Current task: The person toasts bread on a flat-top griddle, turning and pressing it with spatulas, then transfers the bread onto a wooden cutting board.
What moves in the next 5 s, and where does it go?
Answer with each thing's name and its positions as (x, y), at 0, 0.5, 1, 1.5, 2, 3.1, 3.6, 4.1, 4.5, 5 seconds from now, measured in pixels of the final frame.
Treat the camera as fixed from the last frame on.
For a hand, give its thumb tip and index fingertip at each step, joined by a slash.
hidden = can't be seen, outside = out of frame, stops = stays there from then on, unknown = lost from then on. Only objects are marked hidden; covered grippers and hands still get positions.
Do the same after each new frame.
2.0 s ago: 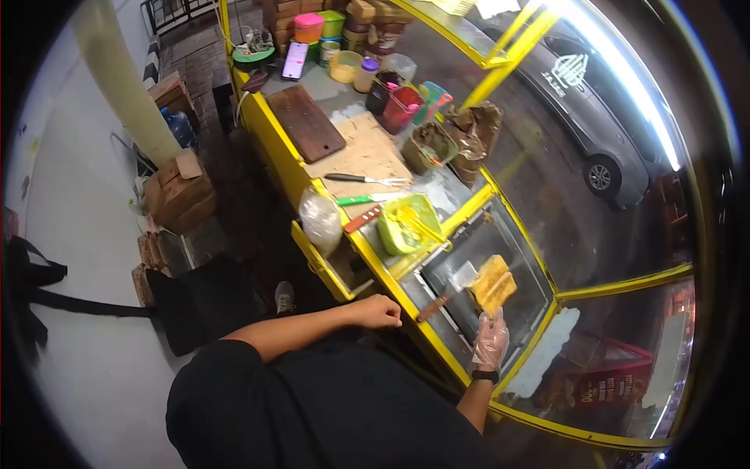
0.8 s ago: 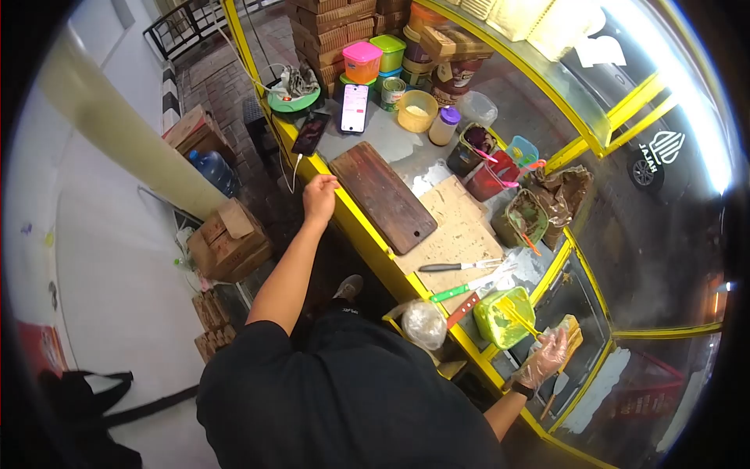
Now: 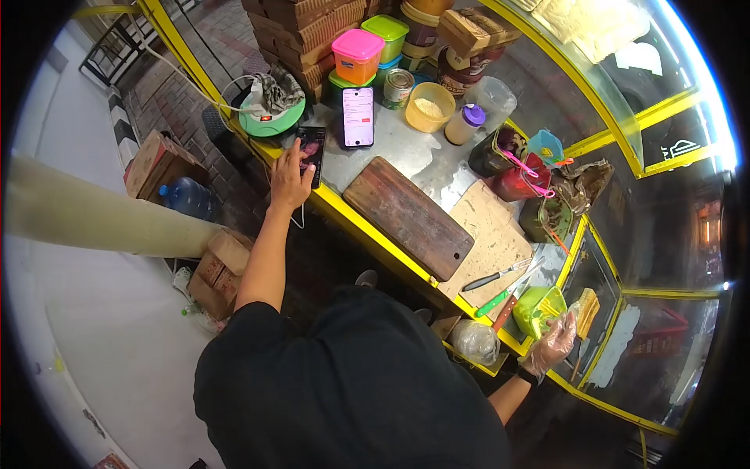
toasted bread: (586, 312) (586, 312) (586, 312) (586, 312) (586, 312) (586, 312) (586, 312) (590, 323) (596, 340) (596, 325)
rectangular spatula with wooden handle: (559, 334) (559, 334) (559, 334) (559, 334) (559, 334) (561, 334) (557, 331) (569, 353) (565, 346) (580, 332)
flared scraper spatula with wooden handle: (580, 355) (580, 355) (580, 355) (580, 355) (580, 355) (583, 358) (580, 349) (597, 304) (606, 328) (595, 333)
left hand: (309, 167)/(298, 139) (327, 164)/(314, 145) (363, 135)/(333, 121) (397, 177)/(393, 164) (513, 352)/(515, 348) (558, 366)/(545, 358) (558, 356)/(548, 359) (568, 376)/(573, 362) (569, 364)/(562, 364) (578, 356)/(571, 352)
right hand: (557, 324)/(569, 312) (558, 328)/(571, 316) (555, 356)/(568, 347) (560, 371)/(575, 361) (583, 396)/(592, 392) (581, 386)/(586, 386) (582, 372)/(580, 372) (605, 330)/(603, 328) (610, 351)/(608, 350) (594, 355)/(593, 353)

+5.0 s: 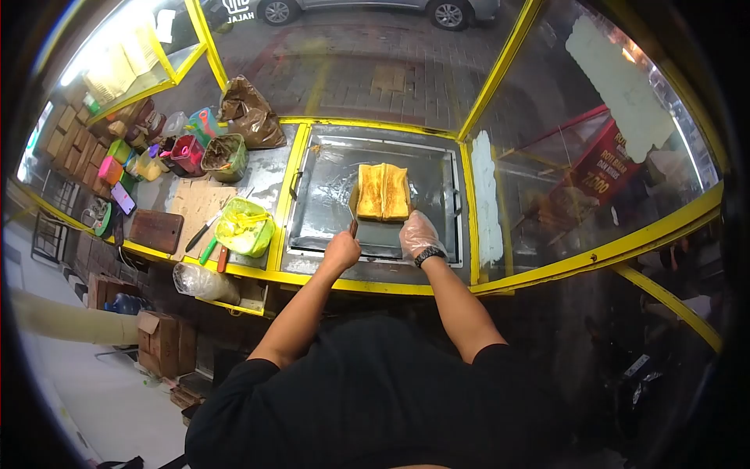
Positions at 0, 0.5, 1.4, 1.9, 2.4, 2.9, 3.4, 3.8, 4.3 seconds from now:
rectangular spatula with wooden handle: (354, 215) (343, 222) (340, 235) stops
flared scraper spatula with wooden handle: (411, 203) (421, 216) (421, 241) stops
left hand: (357, 242)/(349, 244) (345, 244)/(341, 257) (232, 297)/(249, 248) unknown
right hand: (409, 226)/(410, 225) (419, 230)/(420, 241) (427, 275)/(436, 278) (425, 294)/(434, 299) (438, 316)/(452, 314) (454, 353)/(461, 353) (466, 390)/(471, 390) (462, 403)/(466, 403) (457, 404)/(462, 403)

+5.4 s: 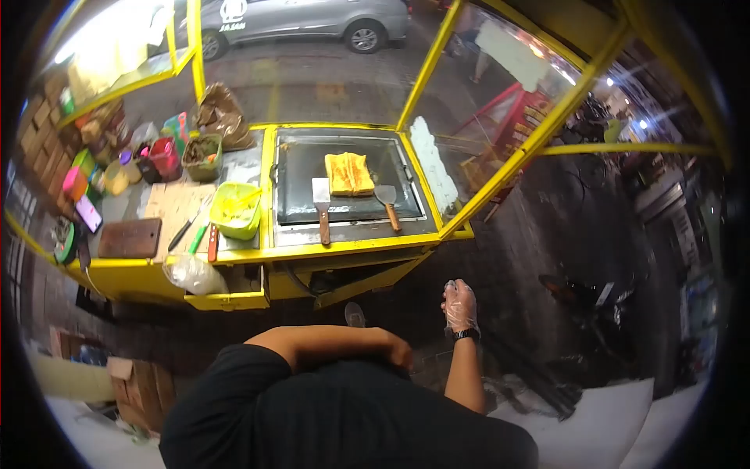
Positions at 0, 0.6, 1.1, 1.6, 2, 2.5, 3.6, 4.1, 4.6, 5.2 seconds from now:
left hand: (411, 368)/(410, 365) (399, 355)/(399, 356) (398, 352)/(400, 354) (410, 378)/(408, 378) (409, 390)/(406, 394) (330, 319)/(322, 311) (279, 404)/(279, 407) (268, 375)/(270, 378) (282, 370)/(272, 364) (309, 239)/(303, 203)
right hand: (451, 286)/(450, 292) (444, 277)/(445, 276) (440, 271)/(443, 273) (444, 274)/(446, 277) (450, 280)/(452, 281) (437, 271)/(441, 276) (326, 257)/(322, 240) (339, 254)/(336, 244) (340, 253)/(335, 243) (374, 225)/(373, 216)

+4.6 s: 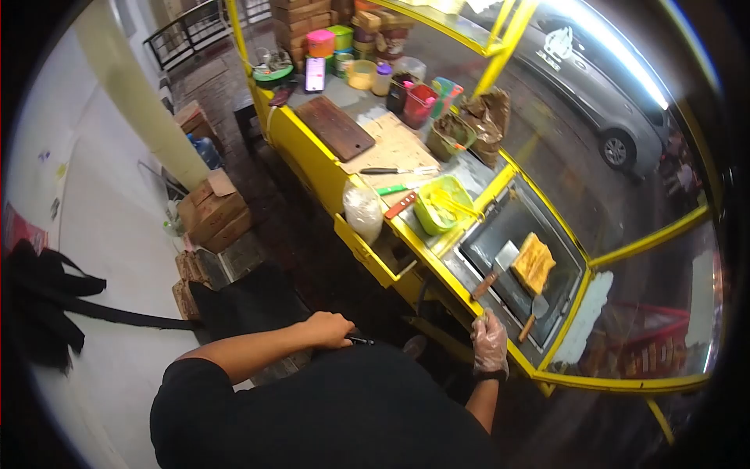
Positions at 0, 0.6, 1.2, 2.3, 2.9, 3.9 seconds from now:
flared scraper spatula with wooden handle: (534, 315) (534, 315) (534, 315) (534, 315) (534, 315) (551, 306)
left hand: (350, 345)/(347, 332) (551, 376)/(578, 361) (594, 392)/(610, 384) (619, 390)/(630, 386) (637, 373)/(646, 372) (495, 289)/(484, 287)
right hand: (481, 322)/(485, 312) (520, 329)/(525, 323) (545, 348)/(548, 344) (554, 341)/(557, 335) (560, 336)/(563, 330) (544, 322)/(545, 321)

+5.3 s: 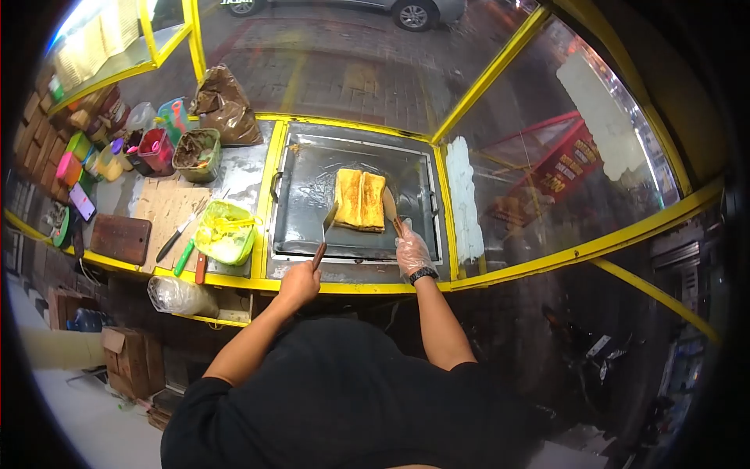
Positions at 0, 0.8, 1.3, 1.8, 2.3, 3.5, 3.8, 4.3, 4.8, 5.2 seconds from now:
toasted bread: (360, 199) (357, 205) (357, 205) (357, 205) (359, 186) (360, 187) (366, 179) (374, 174) (368, 193) (370, 194)
rectangular spatula with wooden handle: (325, 237) (318, 228) (306, 228) (297, 235) (321, 223) (340, 213) (342, 192) (354, 173) (316, 223) (340, 226)
flared scraper spatula with wooden handle: (393, 213) (414, 175) (358, 145) (387, 164) (387, 197) (365, 223) (375, 207) (384, 191) (393, 242) (394, 213)
left hand: (319, 272)/(310, 273) (316, 265)/(308, 270) (308, 266)/(302, 269) (302, 275)/(295, 277) (325, 256)/(318, 257) (319, 231)/(314, 225) (317, 200)/(315, 194) (330, 179)/(325, 174) (306, 258)/(298, 257) (335, 261)/(324, 263)
right hand: (401, 238)/(402, 227) (426, 171)/(443, 167) (365, 130)/(377, 124) (409, 165)/(422, 167) (394, 219)/(400, 217) (367, 229)/(366, 243) (379, 205)/(378, 215) (387, 190)/(390, 197) (397, 251)/(398, 267) (389, 233)/(404, 227)

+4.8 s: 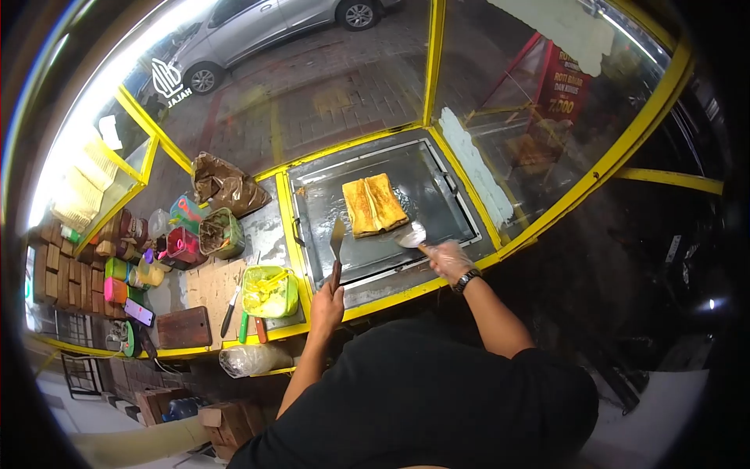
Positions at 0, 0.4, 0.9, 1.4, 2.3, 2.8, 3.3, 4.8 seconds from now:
rectangular spatula with wooden handle: (336, 253) (360, 246) (365, 250) (371, 252) (368, 249) (346, 278) (312, 320) (247, 319)
flared scraper spatula with wooden handle: (416, 240) (409, 211) (411, 212) (413, 213) (406, 211) (406, 202) (336, 271) (320, 251)
left hand: (342, 288)/(336, 289) (372, 279)/(363, 284) (380, 283)/(372, 287) (387, 284)/(379, 288) (384, 283)/(375, 286) (353, 303)/(355, 310) (320, 347)/(326, 351) (264, 360)/(270, 347)
right hand: (424, 247)/(432, 262) (413, 232)/(426, 219) (421, 235)/(430, 221) (425, 239)/(430, 222) (413, 236)/(423, 220) (423, 219)/(426, 226) (348, 283)/(358, 272) (323, 251)/(340, 246)

